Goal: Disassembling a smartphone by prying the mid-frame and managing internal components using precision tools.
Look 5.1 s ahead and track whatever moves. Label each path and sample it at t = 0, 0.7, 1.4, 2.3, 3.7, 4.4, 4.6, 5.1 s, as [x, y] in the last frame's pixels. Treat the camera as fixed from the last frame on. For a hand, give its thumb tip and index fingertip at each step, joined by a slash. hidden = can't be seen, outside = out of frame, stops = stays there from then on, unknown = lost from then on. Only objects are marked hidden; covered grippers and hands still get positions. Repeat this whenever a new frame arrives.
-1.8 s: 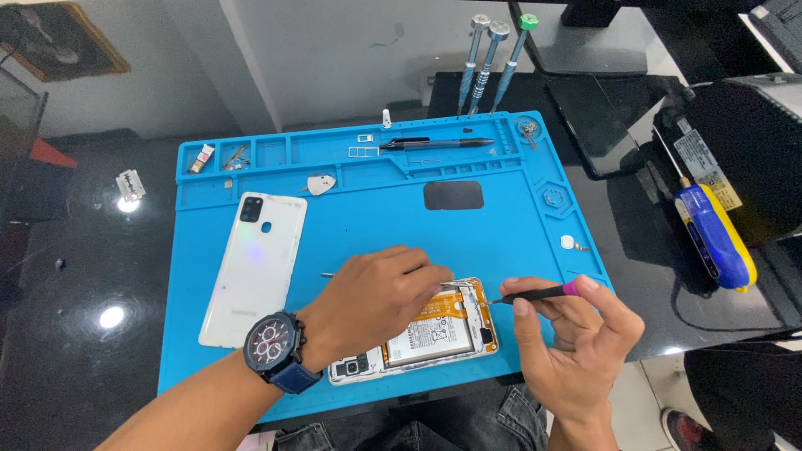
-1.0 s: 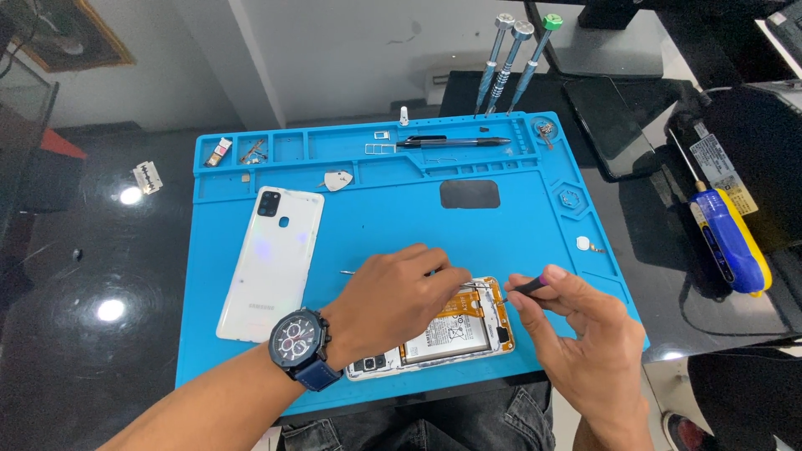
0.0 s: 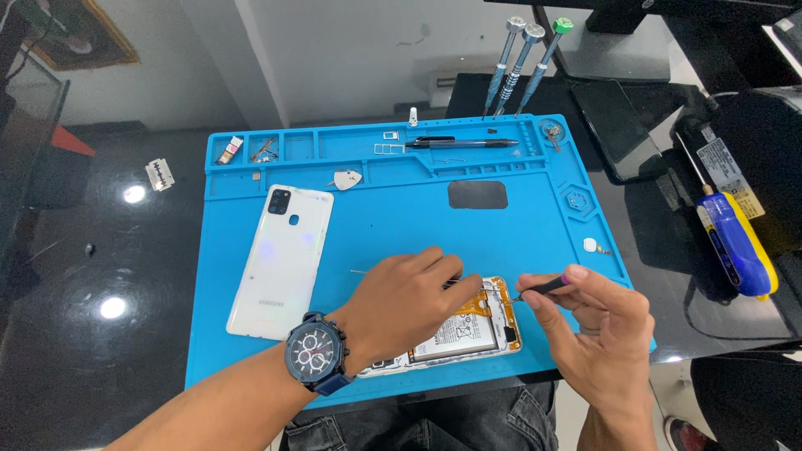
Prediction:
thin metal tweezers: [415, 278] [426, 288] [429, 289] [428, 289] [426, 279] stops
right hand: [533, 304]/[574, 277] [534, 296]/[589, 274] [537, 290]/[581, 272] [547, 290]/[586, 277] [531, 295]/[579, 280] [532, 296]/[575, 279] [531, 297]/[581, 281] [517, 307]/[571, 285]

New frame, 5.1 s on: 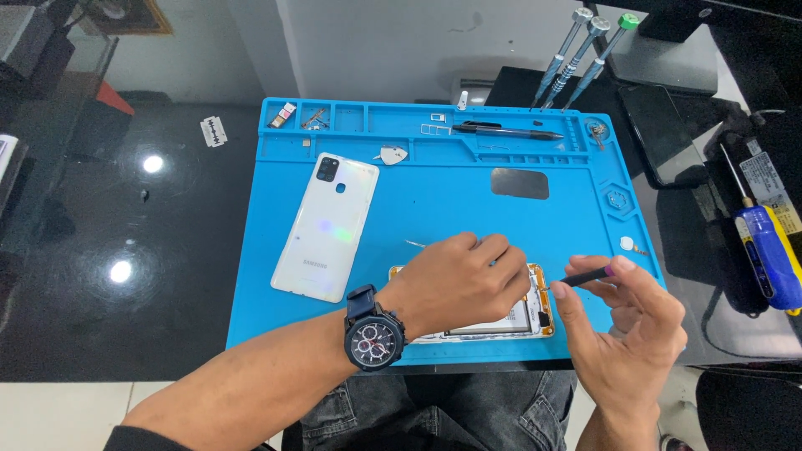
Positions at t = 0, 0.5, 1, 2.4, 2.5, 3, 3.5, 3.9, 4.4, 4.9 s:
right hand: [557, 289]/[620, 269] [569, 287]/[622, 267] [577, 282]/[628, 257] [574, 279]/[626, 259] [575, 282]/[622, 263] [569, 284]/[628, 272] [563, 279]/[625, 263] [561, 281]/[619, 260] [575, 280]/[620, 255] [582, 280]/[631, 257]

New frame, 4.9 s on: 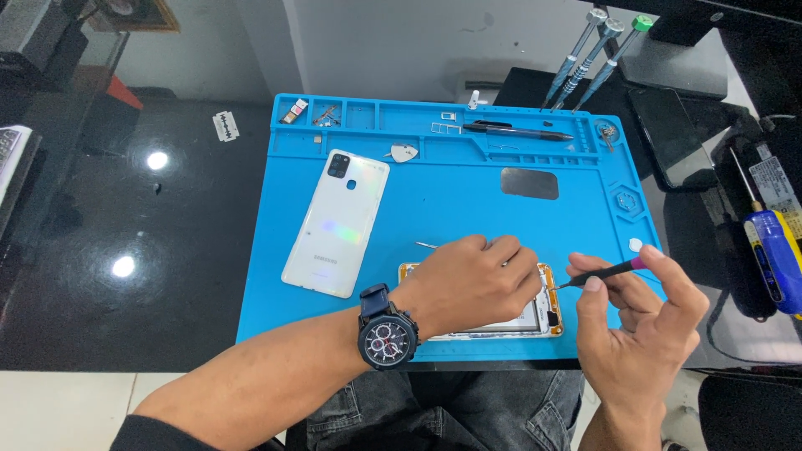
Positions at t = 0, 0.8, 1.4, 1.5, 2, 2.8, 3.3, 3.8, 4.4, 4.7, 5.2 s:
right hand: [593, 280]/[644, 257] [566, 278]/[631, 259] [577, 272]/[638, 251] [582, 269]/[638, 248] [581, 272]/[638, 248] [578, 273]/[629, 242] [576, 275]/[631, 246] [578, 268]/[636, 245] [568, 275]/[633, 256] [582, 268]/[636, 249] [582, 278]/[632, 254]

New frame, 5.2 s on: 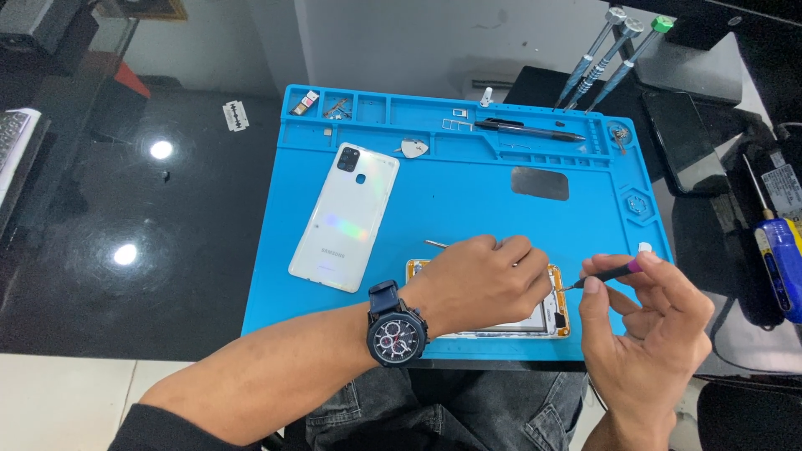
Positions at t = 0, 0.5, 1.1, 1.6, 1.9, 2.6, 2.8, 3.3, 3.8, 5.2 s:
right hand: [594, 280]/[647, 257] [593, 271]/[649, 251] [595, 273]/[649, 251] [596, 280]/[648, 258] [593, 280]/[651, 253] [598, 275]/[649, 252] [577, 276]/[649, 252] [596, 275]/[648, 251] [584, 274]/[639, 256] [597, 280]/[641, 259]

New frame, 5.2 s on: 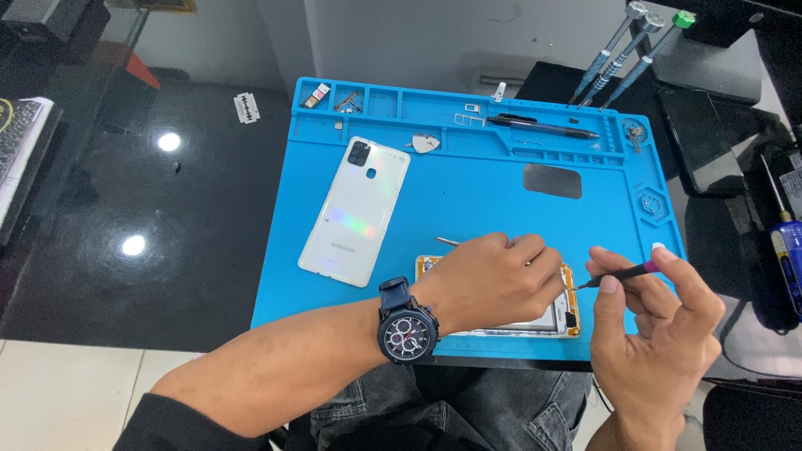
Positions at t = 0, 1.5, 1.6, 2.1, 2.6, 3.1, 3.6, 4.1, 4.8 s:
black precision screwdriver with pink cap: [615, 276] [616, 276] [618, 275] [620, 275] [621, 277] [618, 276] [620, 277] [624, 273] [633, 270]
thin metal tweezers: [500, 256] [501, 255] [501, 255] [500, 255] [500, 256] [501, 256] [502, 257] [472, 238] hidden
left hand: [544, 269]/[532, 285] [543, 268]/[533, 283] [545, 268]/[535, 282] [546, 270]/[534, 283] [544, 267]/[534, 284] [543, 268]/[535, 284] [540, 268]/[534, 284] [508, 254]/[525, 258] [531, 285]/[540, 286]
right hand: [611, 280]/[659, 260] [601, 275]/[660, 253] [604, 274]/[665, 251] [607, 273]/[670, 250] [606, 276]/[671, 261] [602, 273]/[666, 256] [597, 277]/[669, 257] [615, 281]/[669, 259] [619, 285]/[680, 255]

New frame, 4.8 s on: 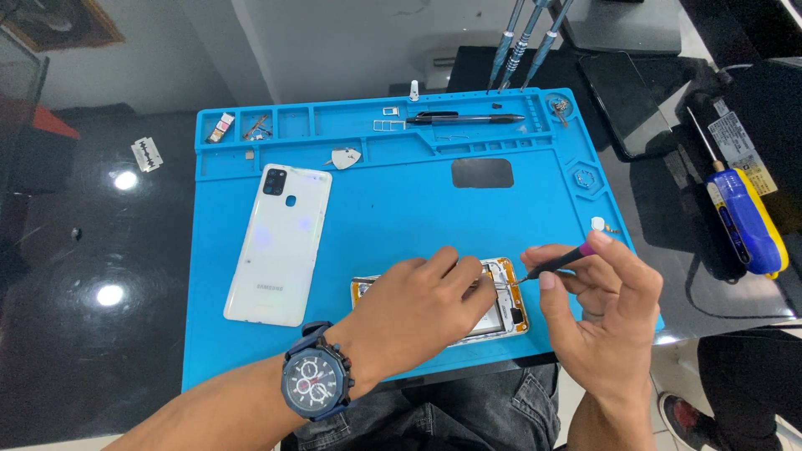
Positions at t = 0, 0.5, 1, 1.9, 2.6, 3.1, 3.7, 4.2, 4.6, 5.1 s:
left hand: [469, 289]/[476, 290] [485, 294]/[482, 297] [481, 291]/[482, 295] [489, 298]/[483, 311] [489, 296]/[483, 311] [490, 294]/[484, 310] [489, 295]/[485, 303] [483, 293]/[484, 300] [476, 291]/[483, 293] [488, 293]/[487, 298]
right hand: [547, 279]/[594, 241] [533, 282]/[591, 252] [536, 278]/[589, 244] [544, 282]/[593, 247] [547, 280]/[602, 252] [549, 278]/[601, 245] [545, 275]/[597, 240] [553, 277]/[602, 247] [560, 280]/[618, 263] [555, 281]/[603, 264]

